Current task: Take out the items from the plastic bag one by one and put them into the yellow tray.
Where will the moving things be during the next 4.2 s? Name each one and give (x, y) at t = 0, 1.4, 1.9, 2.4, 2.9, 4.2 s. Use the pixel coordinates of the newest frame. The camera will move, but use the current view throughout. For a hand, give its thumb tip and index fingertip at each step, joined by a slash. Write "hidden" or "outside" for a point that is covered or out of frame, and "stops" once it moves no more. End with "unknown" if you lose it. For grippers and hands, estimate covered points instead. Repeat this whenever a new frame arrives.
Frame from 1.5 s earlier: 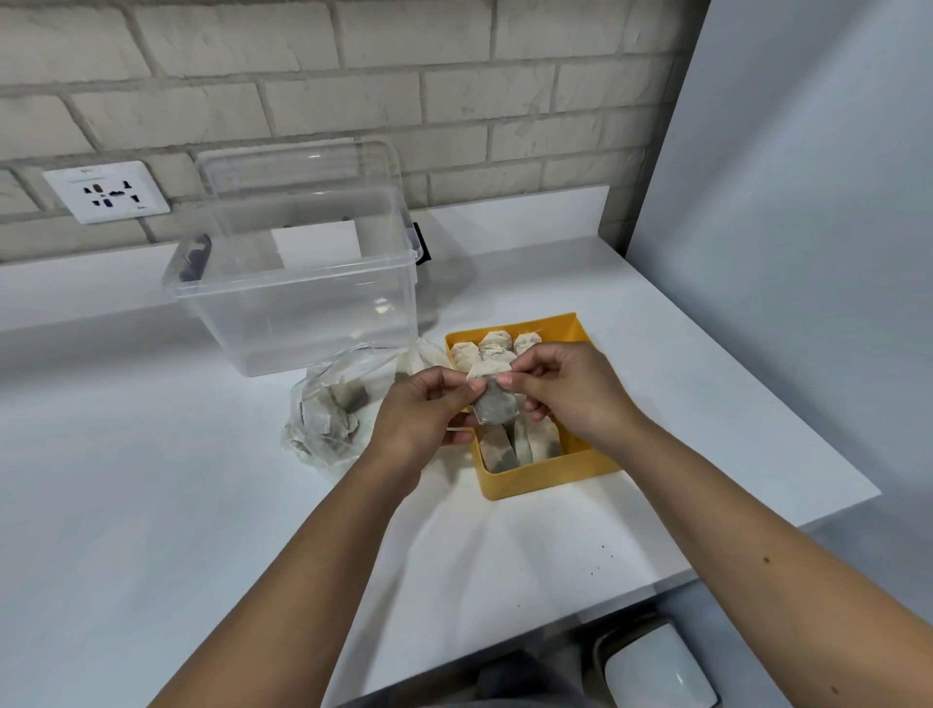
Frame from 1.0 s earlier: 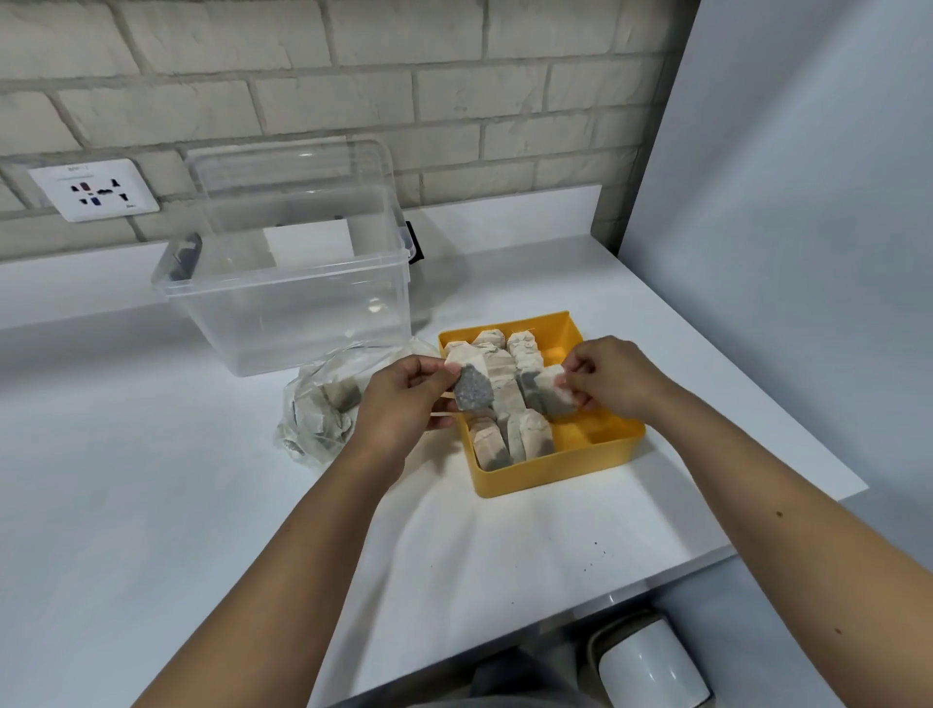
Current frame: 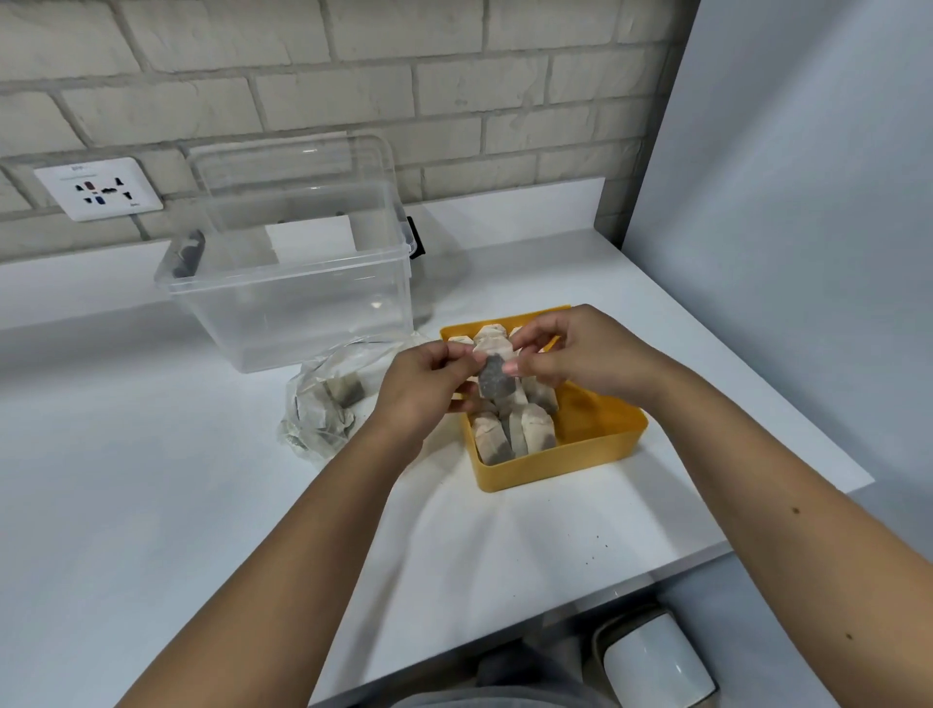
white tea bag: (496, 374) (530, 388) stops
left hand: (480, 354)/(483, 359) (305, 376)/(312, 368) (303, 387)/(312, 376) (336, 370)/(333, 364) (301, 378)/(301, 384) (344, 367)/(372, 366)
right hand: (504, 366)/(507, 348) (396, 383)/(389, 377) (335, 386)/(345, 398) (336, 375)/(344, 375) (336, 414)/(336, 420) (369, 370)/(368, 356)

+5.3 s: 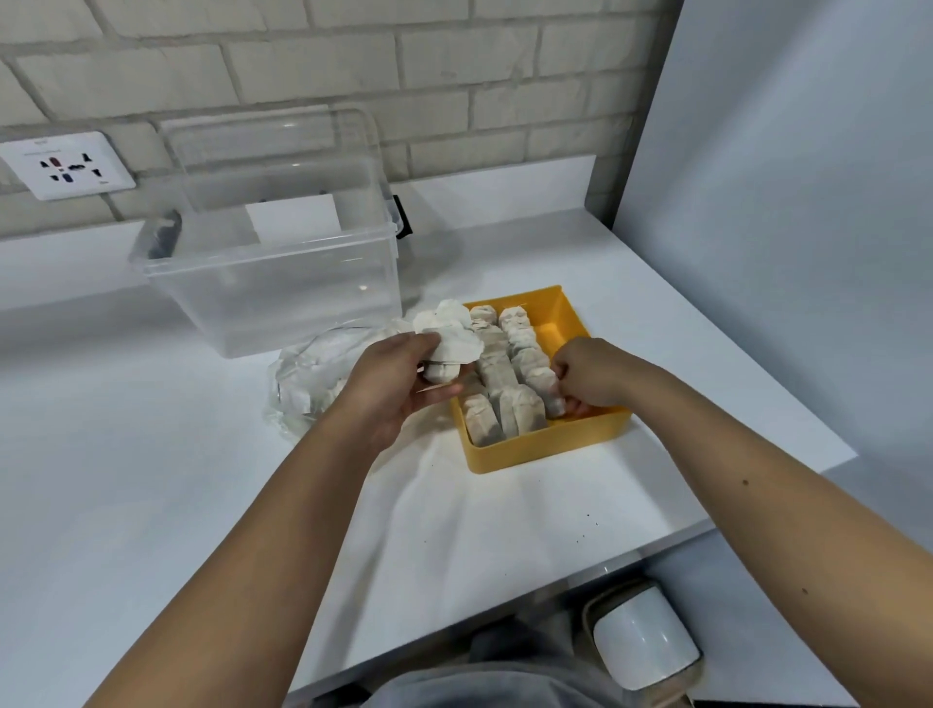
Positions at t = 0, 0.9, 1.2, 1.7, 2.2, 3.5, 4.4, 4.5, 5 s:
white tea bag: (458, 345) (480, 354) (503, 342) (571, 400) (555, 397) (560, 407) hidden hidden hidden
white tea bag: hidden hidden (466, 359) (457, 362) (457, 364) (565, 380) (558, 397) stops
white tea bag: hidden hidden hidden hidden hidden (464, 351) (478, 364) (485, 362) (574, 373)
left hand: (434, 340)/(448, 341) (466, 342)/(477, 344) (482, 344)/(489, 345) (473, 360)/(474, 353) (472, 362)/(472, 355) (462, 340)/(459, 348) (472, 351)/(473, 354) (481, 353)/(481, 355) (456, 340)/(460, 349)
right hand: (567, 386)/(563, 395) (495, 359)/(509, 350) (511, 326)/(518, 320) (565, 389)/(566, 385) (544, 386)/(547, 370) (568, 356)/(564, 351) (561, 367)/(551, 356) (534, 337)/(534, 343) (568, 362)/(577, 360)

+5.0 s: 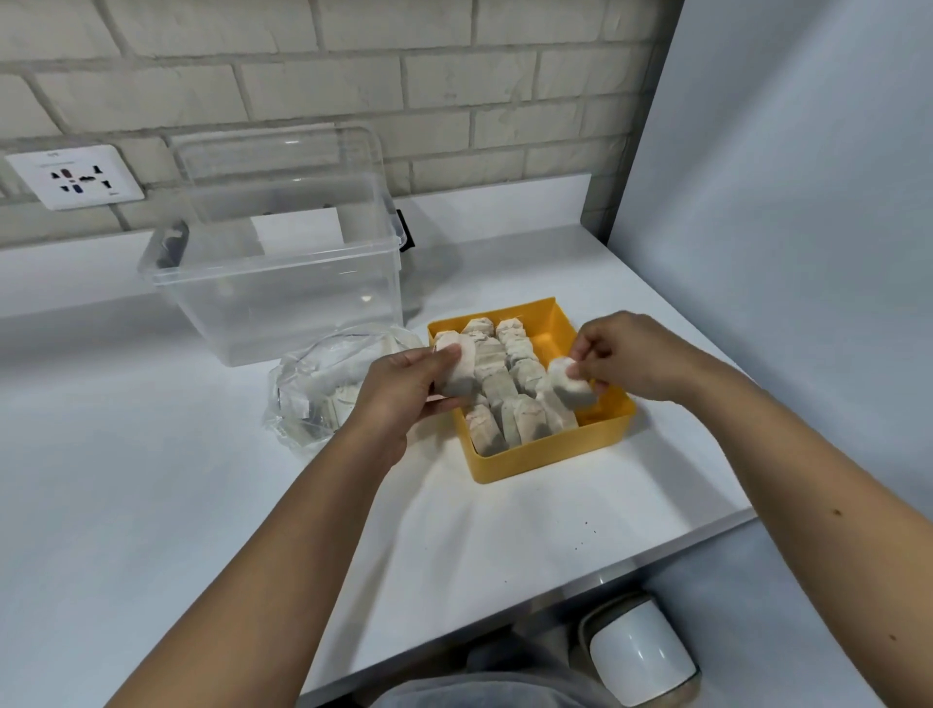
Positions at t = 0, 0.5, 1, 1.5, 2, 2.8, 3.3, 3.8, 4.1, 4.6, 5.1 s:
clear plastic bag: (327, 385) (327, 385) (327, 385) (327, 385) (327, 385) (351, 398) (326, 420) (321, 406) stops
white tea bag: (571, 382) (559, 409) stops
white tea bag: (456, 368) (464, 375) (525, 276) (545, 341) (541, 334) stops
left hand: (458, 349)/(462, 359) (459, 361)/(462, 364) (525, 267)/(526, 266) (500, 313)/(501, 310) (452, 306)/(455, 299) (366, 395)/(358, 391) (348, 377)/(341, 384) (274, 352)/(274, 354) (273, 361)/(278, 360) (292, 359)/(307, 368) (267, 362)/(274, 362)
right hand: (566, 372)/(575, 370) (566, 408)/(564, 398) (519, 281)/(522, 265) (539, 328)/(549, 334) (538, 314)/(548, 304) (391, 374)/(387, 362) (345, 383)/(364, 371) (332, 403)/(323, 392) (304, 424)/(318, 423) (346, 371)/(340, 362) (327, 377)/(323, 385)

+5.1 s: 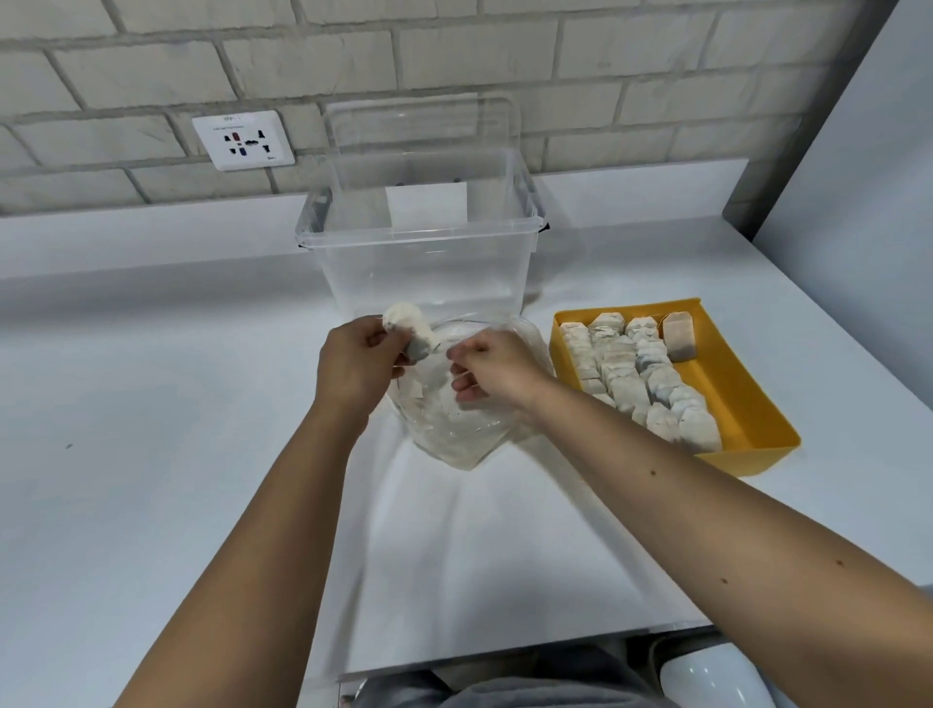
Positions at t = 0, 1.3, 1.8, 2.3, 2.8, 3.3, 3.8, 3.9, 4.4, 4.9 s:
white tea bag: hidden hidden (484, 351) (564, 354) (723, 337) (689, 347) (689, 343) (700, 345) stops
white tea bag: hidden hidden hidden hidden (606, 333) (611, 340) (614, 347) (621, 347) (675, 336) (700, 364)
left hand: (404, 334)/(412, 334) (403, 343)/(412, 345) (457, 338)/(473, 354) (538, 348)/(550, 339) (598, 338)/(589, 344) (603, 345)/(602, 348) (601, 340)/(608, 352) (605, 341)/(611, 353) (633, 340)/(620, 351) (608, 341)/(603, 354)
right hand: (454, 355)/(449, 363) (451, 366)/(456, 388) (503, 343)/(506, 347) (560, 342)/(555, 320) (708, 335)/(726, 330) (679, 331)/(689, 325) (685, 324)/(687, 306) (680, 297)/(680, 290) (677, 322)/(688, 321) (699, 345)/(707, 339)

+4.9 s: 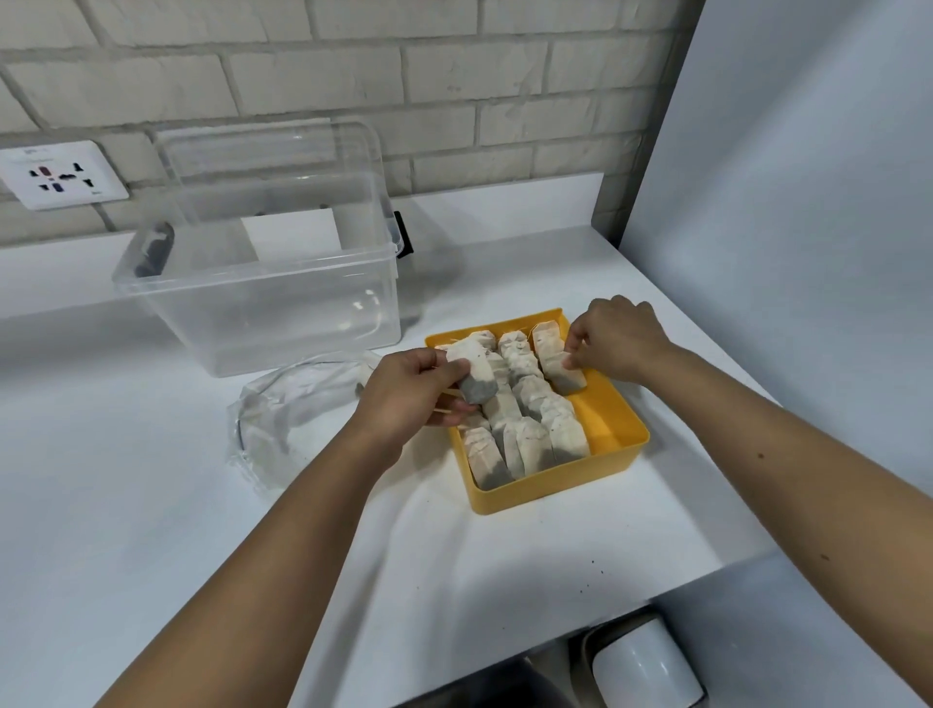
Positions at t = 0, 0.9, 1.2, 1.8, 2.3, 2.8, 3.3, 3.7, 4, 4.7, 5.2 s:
clear plastic bag: (303, 416) (303, 416) (303, 416) (303, 416) (311, 438) (311, 451) (308, 456) (311, 458) (314, 458) (318, 465) (314, 466)
white tea bag: (472, 371) (514, 363) (578, 376) (560, 374) stops
left hand: (465, 364)/(465, 377) (504, 354)/(499, 357) (455, 364)/(460, 370) (349, 370)/(357, 375) (354, 415)/(370, 406) (321, 390)/(333, 384) (269, 401)/(323, 359) (283, 401)/(330, 357) (275, 403)/(325, 356) (302, 396)/(340, 344) (294, 399)/(333, 345)
right hand: (562, 354)/(569, 347) (515, 353)/(525, 340) (579, 360)/(586, 353) (566, 364)/(563, 338) (372, 407)/(372, 338) (408, 395)/(377, 387) (396, 384)/(351, 358) (372, 396)/(370, 384) (367, 393)/(379, 376) (378, 422)/(378, 375) (383, 420)/(378, 387)

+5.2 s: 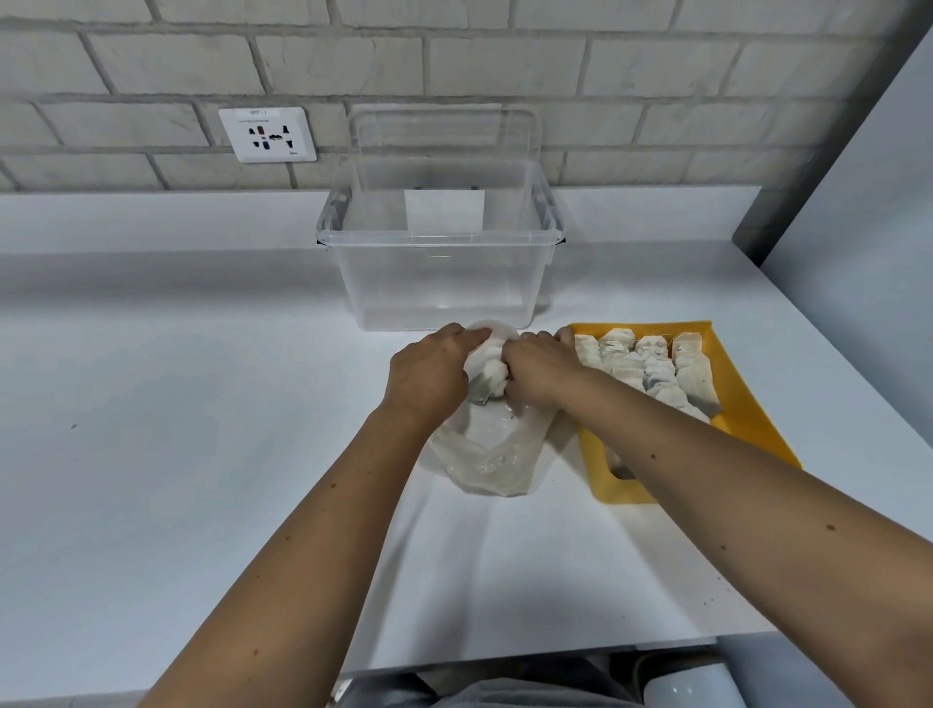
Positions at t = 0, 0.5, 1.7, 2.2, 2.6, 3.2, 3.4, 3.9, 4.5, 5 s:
white tea bag: hidden hidden hidden hidden hidden (530, 349) (550, 370) (681, 351) (709, 403) (699, 397)
bunch of white tea bags: (490, 380) (484, 392) (475, 361) (442, 353) (431, 360) (510, 390) (517, 379) (583, 373) (616, 380) (616, 386)
left hand: (447, 360)/(486, 317) (443, 371)/(476, 325) (491, 373)/(463, 373) (455, 361)/(444, 369) (441, 366)/(440, 375) (518, 360)/(534, 373) (541, 365)/(554, 377) (598, 370)/(594, 375) (629, 377)/(616, 369) (626, 381)/(613, 379)
right hand: (511, 396)/(508, 365) (501, 388)/(503, 373) (483, 359)/(487, 355) (502, 391)/(488, 380) (492, 390)/(489, 388) (558, 370)/(546, 349) (567, 376)/(560, 370) (685, 346)/(692, 351) (712, 387)/(720, 394) (702, 378)/(712, 387)

